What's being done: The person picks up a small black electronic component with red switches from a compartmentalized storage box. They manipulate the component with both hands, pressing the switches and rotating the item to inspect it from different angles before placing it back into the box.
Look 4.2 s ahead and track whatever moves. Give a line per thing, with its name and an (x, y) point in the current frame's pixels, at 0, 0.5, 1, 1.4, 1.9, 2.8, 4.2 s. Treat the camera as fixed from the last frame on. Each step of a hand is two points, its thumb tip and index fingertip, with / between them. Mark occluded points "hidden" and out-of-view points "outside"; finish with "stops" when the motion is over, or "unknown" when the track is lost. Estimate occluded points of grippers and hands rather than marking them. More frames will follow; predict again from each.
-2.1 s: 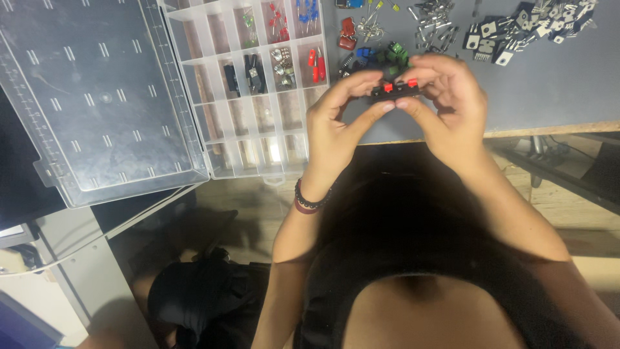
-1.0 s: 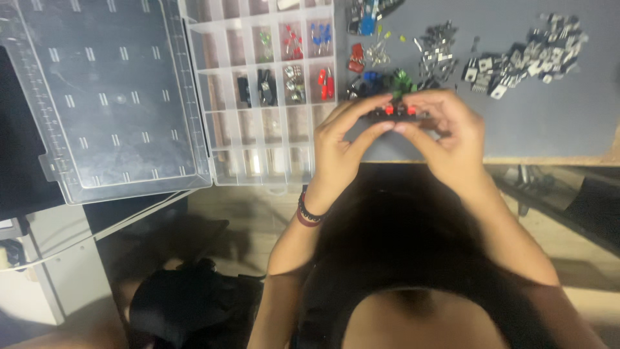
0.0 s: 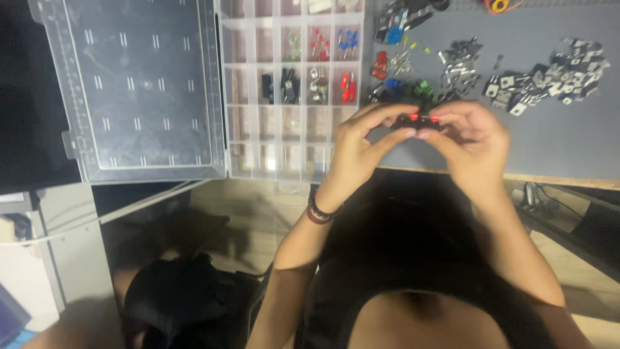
black speaker terminal block with red clips: (420, 121) (425, 122) (429, 120) (428, 122) (427, 120) (438, 120) (432, 112)
left hand: (418, 133)/(414, 110) (414, 126)/(422, 111) (421, 127)/(427, 105) (418, 132)/(412, 112) (422, 128)/(417, 115) (424, 126)/(435, 114) (421, 127)/(420, 101)
right hand: (420, 130)/(435, 111) (424, 129)/(437, 114) (427, 128)/(439, 107) (432, 125)/(432, 111) (436, 121)/(436, 109) (436, 127)/(446, 118) (438, 120)/(443, 93)

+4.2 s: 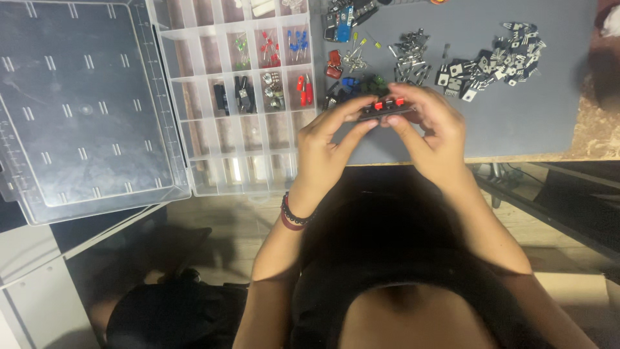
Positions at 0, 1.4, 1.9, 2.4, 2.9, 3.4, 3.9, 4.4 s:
left hand: (376, 125)/(371, 99) (383, 118)/(385, 101) (381, 116)/(379, 107) (376, 122)/(379, 106) (382, 125)/(379, 109) (369, 122)/(375, 101) (366, 123)/(370, 104) (365, 121)/(372, 107)
right hand: (392, 115)/(393, 88) (400, 107)/(398, 97) (406, 109)/(393, 97) (404, 111)/(391, 105) (391, 117)/(390, 109) (400, 114)/(385, 107) (402, 115)/(385, 103) (406, 114)/(388, 103)

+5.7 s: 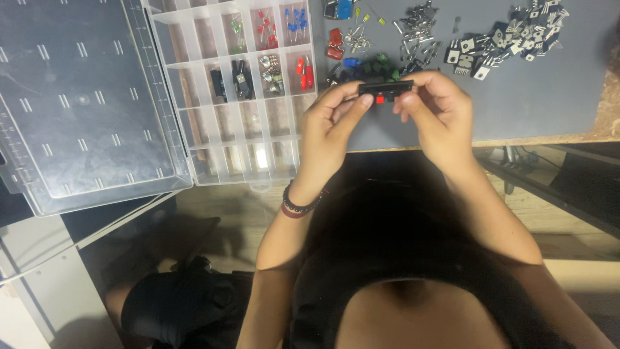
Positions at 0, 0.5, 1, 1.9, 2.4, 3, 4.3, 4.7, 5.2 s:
black speaker terminal block with red clips: (386, 90) (373, 91) (373, 91) (384, 89) (382, 94) (388, 94) (392, 86) (391, 86) (385, 87)
left hand: (369, 98)/(370, 84) (356, 94)/(357, 82) (356, 91)/(362, 86) (371, 97)/(373, 84) (382, 103)/(372, 83) (391, 105)/(378, 83) (377, 96)/(379, 78) (378, 99)/(380, 84) (384, 100)/(379, 85)
right hand: (406, 90)/(398, 89) (396, 97)/(389, 76) (396, 95)/(392, 77) (408, 90)/(401, 78) (389, 98)/(398, 81) (411, 94)/(402, 82) (414, 88)/(403, 80) (398, 93)/(404, 77) (391, 93)/(395, 79)

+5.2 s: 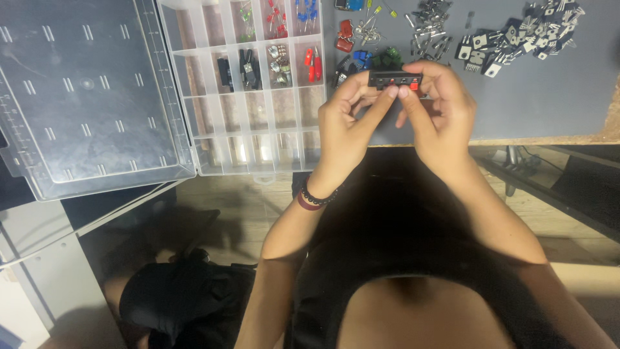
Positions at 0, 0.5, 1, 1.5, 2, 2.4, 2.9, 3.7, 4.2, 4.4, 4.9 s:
left hand: (394, 94)/(389, 78) (392, 90)/(384, 60) (393, 93)/(387, 71) (393, 97)/(384, 72) (387, 97)/(382, 72) (377, 94)/(380, 72) (379, 97)/(379, 76) (387, 102)/(375, 83) (395, 97)/(389, 73) (400, 100)/(393, 60) (399, 103)/(399, 76)
right hand: (402, 87)/(406, 73) (414, 86)/(409, 71) (414, 87)/(407, 72) (400, 95)/(404, 76) (396, 97)/(404, 74) (402, 96)/(406, 77) (407, 94)/(402, 89) (402, 99)/(408, 82) (408, 97)/(408, 83) (421, 92)/(406, 100) (400, 102)/(408, 84)

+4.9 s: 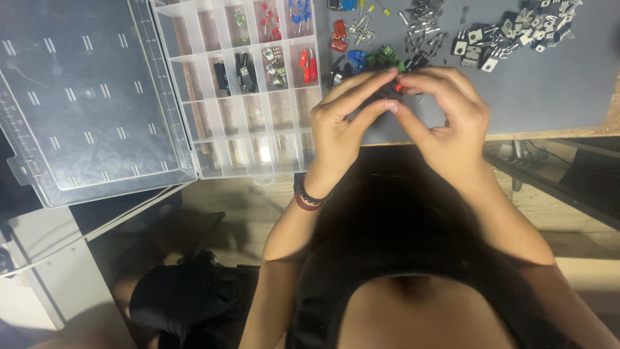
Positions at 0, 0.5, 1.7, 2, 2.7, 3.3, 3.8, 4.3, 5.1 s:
black speaker terminal block with red clips: (393, 89) (393, 99) (393, 100) (396, 106) (395, 94) (393, 100) (384, 94) (385, 93) (392, 96)
left hand: (393, 101)/(392, 74) (393, 109)/(397, 89) (392, 110)/(387, 88) (384, 109)/(394, 96) (393, 102)/(391, 89) (392, 107)/(390, 93) (383, 99)/(380, 83) (384, 103)/(377, 83) (383, 106)/(385, 87)
right hand: (393, 100)/(401, 82) (400, 102)/(407, 96) (400, 104)/(403, 92) (403, 100)/(405, 101) (395, 94)/(407, 70) (397, 93)/(399, 81) (391, 92)/(399, 86) (388, 105)/(390, 84) (393, 106)/(399, 82)

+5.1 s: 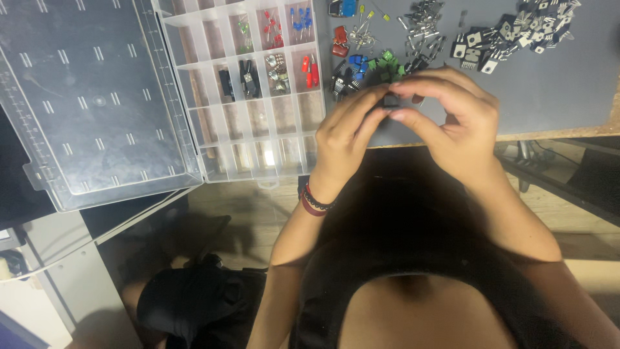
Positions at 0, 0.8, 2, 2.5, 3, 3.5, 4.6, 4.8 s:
left hand: (382, 110)/(384, 92) (382, 111)/(386, 92) (383, 107)/(383, 82) (380, 105)/(382, 86) (382, 103)/(381, 83) (384, 105)/(381, 81) (393, 111)/(388, 77) (392, 109)/(386, 88)
right hand: (391, 110)/(397, 86) (395, 106)/(406, 98) (392, 110)/(399, 87) (408, 99)/(405, 82) (407, 100)/(411, 77) (407, 102)/(421, 78) (402, 102)/(405, 81) (402, 97)/(402, 84)

